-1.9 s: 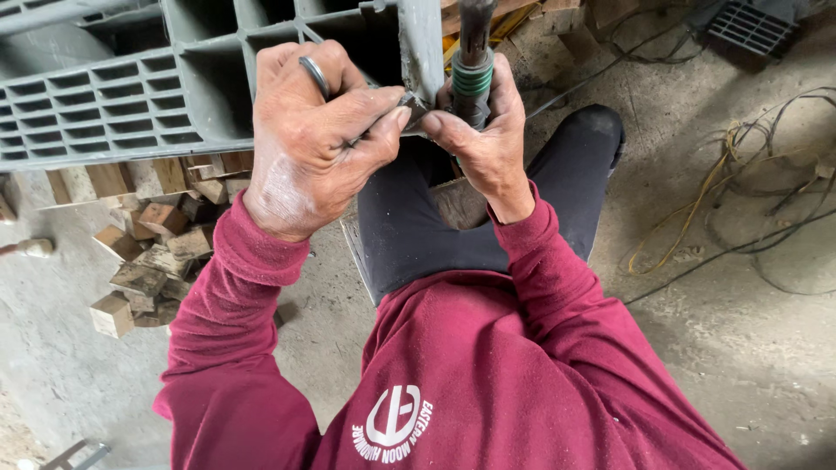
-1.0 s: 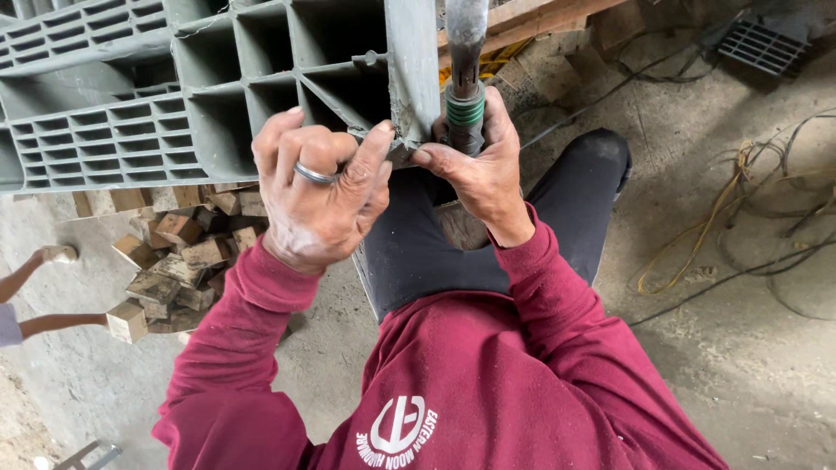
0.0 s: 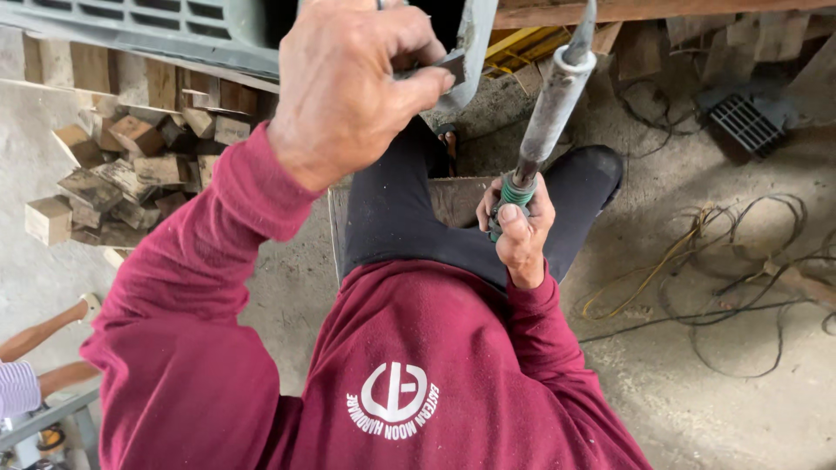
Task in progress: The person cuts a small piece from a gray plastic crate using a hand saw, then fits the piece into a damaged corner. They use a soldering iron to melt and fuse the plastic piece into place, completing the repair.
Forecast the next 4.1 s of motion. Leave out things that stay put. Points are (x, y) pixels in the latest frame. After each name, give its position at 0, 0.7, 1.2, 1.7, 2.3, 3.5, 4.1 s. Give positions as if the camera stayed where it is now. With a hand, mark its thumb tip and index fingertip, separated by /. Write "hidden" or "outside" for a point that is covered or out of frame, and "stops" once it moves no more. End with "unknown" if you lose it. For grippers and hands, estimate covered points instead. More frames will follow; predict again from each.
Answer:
soldering iron with green handle: (533, 154) (500, 221) stops
small gray plastic piece: (444, 67) (427, 94) (427, 93) (423, 95) (421, 94) (421, 96) (414, 95)
left hand: (438, 81)/(427, 67) (424, 110)/(419, 85) (424, 110)/(417, 82) (425, 105)/(408, 92) (424, 112)/(411, 101) (423, 114)/(409, 106) (415, 113)/(399, 104)
right hand: (508, 206)/(503, 181) (524, 271)/(492, 251) (516, 266)/(484, 254) (517, 268)/(482, 257) (519, 267)/(483, 258) (519, 265)/(483, 256) (520, 267)/(491, 252)

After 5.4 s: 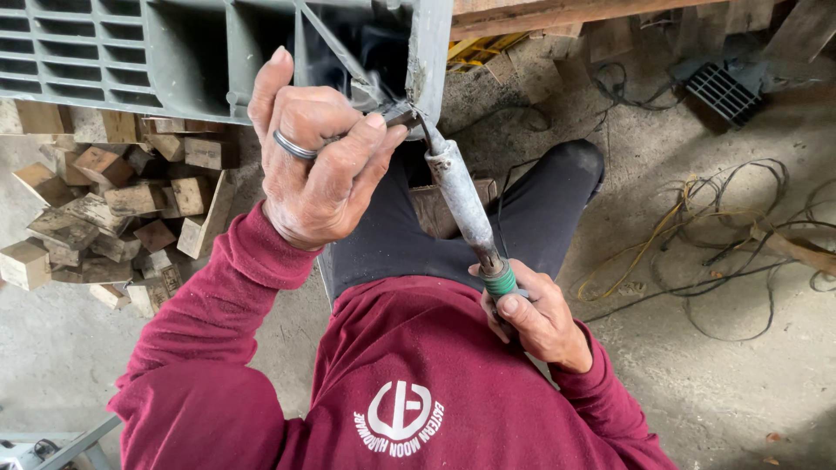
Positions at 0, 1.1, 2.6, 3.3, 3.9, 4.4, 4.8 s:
soldering iron with green handle: (481, 239) (489, 234) (500, 223) (490, 230) (494, 230) (549, 217) (496, 218)
small gray plastic piece: (391, 117) (398, 116) (422, 92) (404, 104) stops
left hand: (395, 131)/(381, 121) (379, 127)/(382, 106) (404, 104)/(404, 87) (392, 112)/(389, 86) (390, 111)/(390, 85) (391, 110)/(385, 88) (396, 105)/(389, 77)
right hand: (506, 299)/(476, 272) (513, 291)/(485, 268) (519, 277)/(491, 254) (514, 284)/(484, 259) (519, 285)/(483, 259) (553, 277)/(513, 244) (495, 272)/(491, 237)

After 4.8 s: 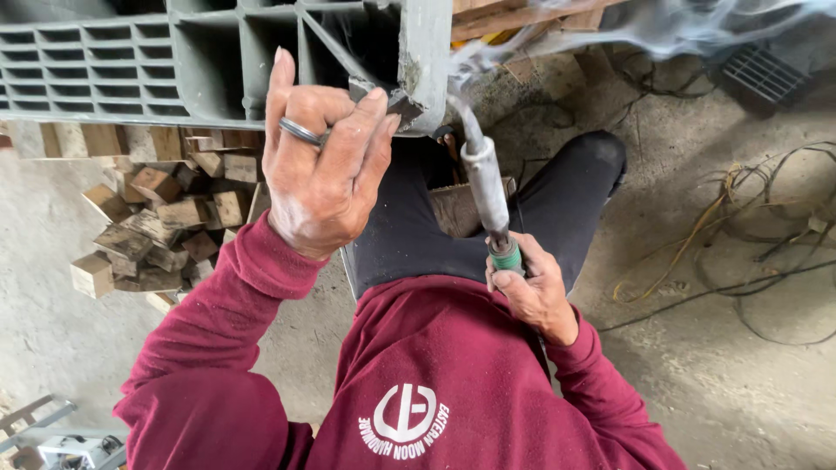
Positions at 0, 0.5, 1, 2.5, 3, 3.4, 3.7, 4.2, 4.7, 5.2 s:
small gray plastic piece: (397, 112) (386, 131) (385, 133) (385, 149) (384, 148) (383, 150) (386, 147) stops
left hand: (389, 118)/(381, 92) (374, 144)/(370, 119) (375, 147)/(370, 123) (376, 169)/(371, 141) (377, 167)/(369, 139) (376, 169)/(369, 142) (377, 167)/(371, 139) stops
right hand: (496, 275)/(492, 241) (517, 265)/(493, 236) (512, 261)/(489, 236) (507, 255)/(506, 219) (510, 252)/(506, 212) (510, 252)/(509, 213) (506, 247)/(504, 212) (505, 246)/(504, 211) (514, 255)/(497, 227) (514, 250)/(503, 221)

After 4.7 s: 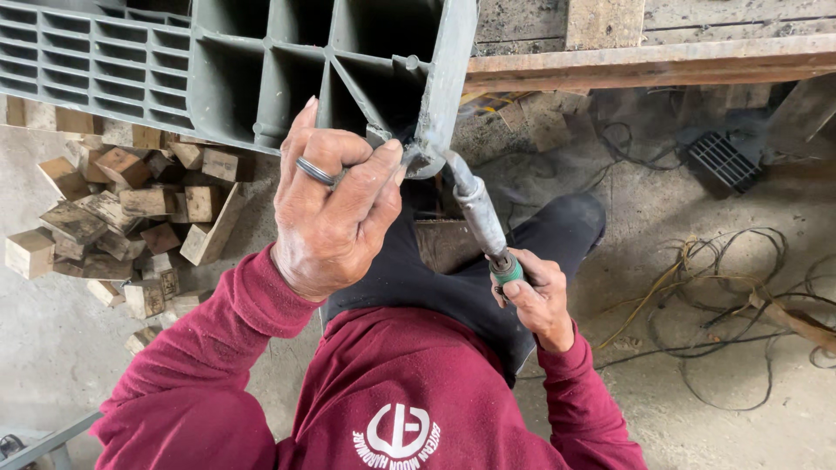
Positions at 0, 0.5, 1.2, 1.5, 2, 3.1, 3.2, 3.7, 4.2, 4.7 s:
small gray plastic piece: (408, 158) (411, 154) (408, 154) (407, 150) (409, 154) (418, 153) (420, 153) (424, 157) stops
left hand: (395, 173)/(393, 146) (398, 168)/(399, 142) (396, 172)/(396, 146) (394, 170)/(396, 141) (396, 173)/(397, 144) (405, 170)/(407, 144) (407, 170)/(410, 144) stops
right hand: (508, 284)/(493, 255) (508, 280)/(500, 251) (509, 280)/(507, 246) (510, 278)/(507, 244) (509, 282)/(507, 248) (504, 278)/(508, 244) (502, 279)/(508, 243) (501, 277)/(506, 244) (511, 283)/(503, 251) (517, 282)/(510, 252)

